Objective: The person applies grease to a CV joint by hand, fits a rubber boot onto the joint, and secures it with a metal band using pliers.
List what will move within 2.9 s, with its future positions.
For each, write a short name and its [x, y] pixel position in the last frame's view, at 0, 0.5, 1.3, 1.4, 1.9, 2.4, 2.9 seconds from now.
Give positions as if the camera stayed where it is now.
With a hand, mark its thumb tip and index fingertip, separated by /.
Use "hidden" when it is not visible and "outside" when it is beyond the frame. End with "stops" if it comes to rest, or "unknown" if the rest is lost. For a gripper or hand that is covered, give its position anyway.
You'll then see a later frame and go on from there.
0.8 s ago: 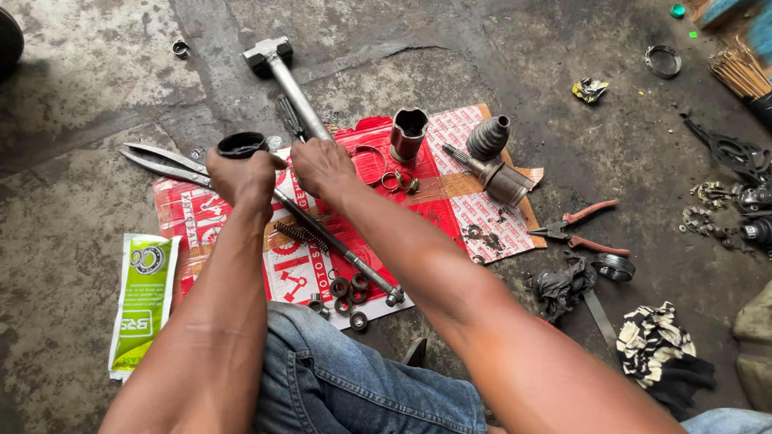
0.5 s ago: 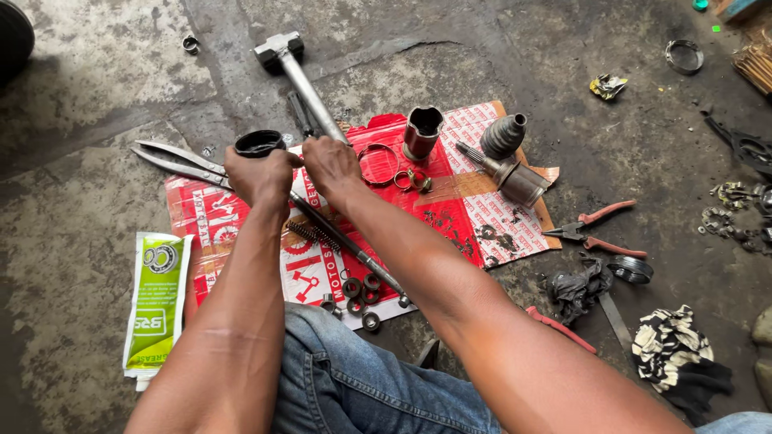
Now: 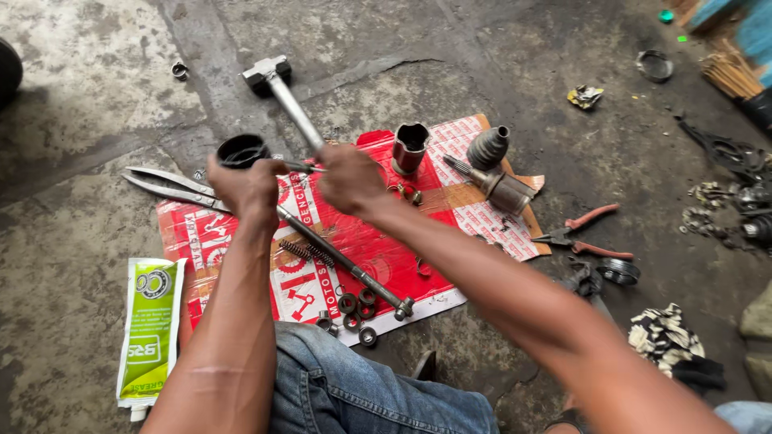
black rubber CV boot: [242, 154] [520, 235] [572, 277] [577, 282] [563, 266] stops
dark-handled screwdriver: [314, 169] [587, 323] [646, 306] [652, 307] [625, 311] [625, 308] [632, 304]
left hand: [280, 168]/[242, 154] [533, 255]/[528, 215] [563, 289]/[582, 248] [567, 293]/[588, 255] [567, 287]/[571, 243] [564, 288]/[568, 244] [566, 279]/[557, 235]
right hand: [330, 169]/[321, 160] [552, 294]/[538, 296] [624, 315]/[609, 292] [622, 313]/[606, 292] [605, 317]/[596, 302] [607, 310]/[595, 296] [606, 306]/[595, 292]

